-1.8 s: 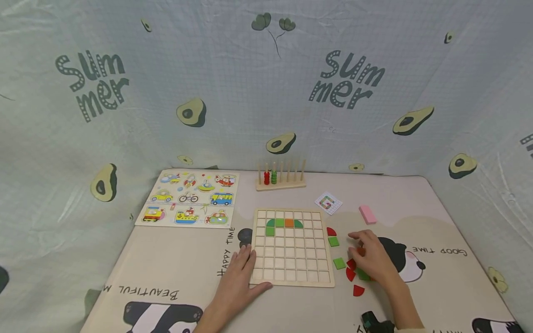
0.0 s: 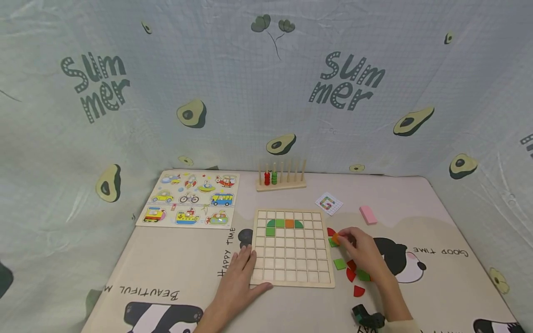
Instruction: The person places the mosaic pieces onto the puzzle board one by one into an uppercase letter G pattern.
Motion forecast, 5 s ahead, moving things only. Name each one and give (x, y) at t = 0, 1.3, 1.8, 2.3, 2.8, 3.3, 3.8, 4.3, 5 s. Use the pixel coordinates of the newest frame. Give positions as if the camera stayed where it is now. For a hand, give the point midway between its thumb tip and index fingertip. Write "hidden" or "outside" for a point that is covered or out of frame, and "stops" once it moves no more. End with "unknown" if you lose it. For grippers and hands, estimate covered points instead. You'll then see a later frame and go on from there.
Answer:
orange square mosaic tile: (336, 240) (283, 236) (273, 240) stops
right hand: (335, 238) (282, 235) (271, 237) (268, 239) (270, 239) (283, 235) (301, 234) (318, 235) (329, 243)

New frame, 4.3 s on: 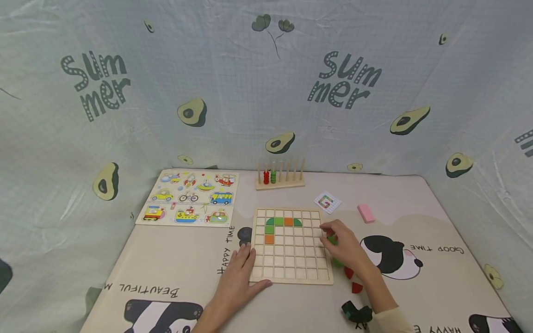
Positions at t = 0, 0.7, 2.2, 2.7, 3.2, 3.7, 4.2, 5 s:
green square mosaic tile: (331, 240) (333, 240) (315, 237) (293, 238) (276, 245) (269, 249) stops
right hand: (317, 233) (328, 241) (313, 236) (289, 239) (274, 243) (266, 248) (266, 249) (283, 238)

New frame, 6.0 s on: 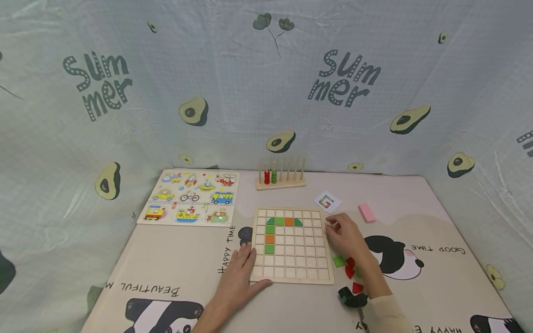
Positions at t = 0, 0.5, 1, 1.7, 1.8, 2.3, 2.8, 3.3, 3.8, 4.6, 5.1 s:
red quarter-circle mosaic tile: (331, 230) (331, 230) (331, 227) (331, 224) (329, 223) (313, 228) (291, 238) (276, 250) (270, 257) stops
right hand: (323, 223) (324, 225) (324, 227) (323, 223) (323, 223) (307, 229) (289, 240) (270, 252) (265, 258) stops

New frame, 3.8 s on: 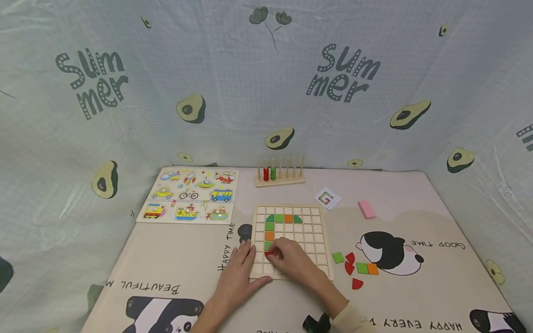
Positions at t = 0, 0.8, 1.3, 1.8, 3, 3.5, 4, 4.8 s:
green square mosaic tile: (338, 257) (338, 257) (338, 257) (338, 257) (338, 257) (339, 257) (338, 254) (310, 245)
right hand: (264, 256) (264, 256) (267, 255) (285, 247) (329, 251) (331, 258) (333, 253) (309, 245)

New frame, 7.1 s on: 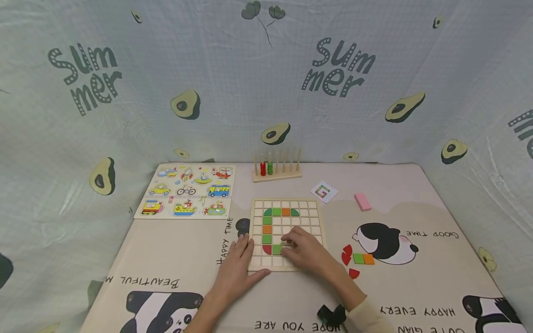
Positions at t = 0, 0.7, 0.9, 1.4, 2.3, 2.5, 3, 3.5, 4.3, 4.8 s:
orange square mosaic tile: (368, 259) (368, 259) hidden hidden (368, 258) (368, 258) (370, 254) (361, 243) (325, 238) (310, 241)
right hand: (278, 246) (306, 238) (315, 237) (336, 240) (360, 252) (361, 255) (362, 253) (355, 244) (321, 240) (304, 243)

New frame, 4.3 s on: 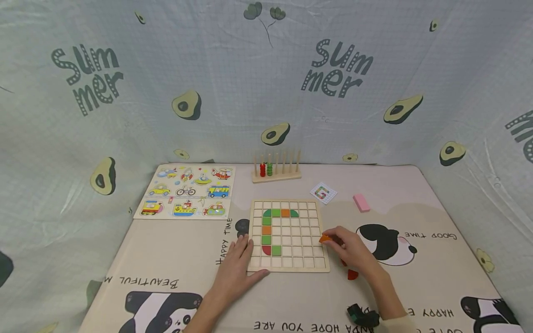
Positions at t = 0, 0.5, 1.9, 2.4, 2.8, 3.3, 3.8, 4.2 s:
orange square mosaic tile: (325, 239) (309, 241) (287, 251) stops
right hand: (320, 240) (304, 244) (283, 251) (286, 249) (296, 246) (315, 243) (331, 244) (341, 246)

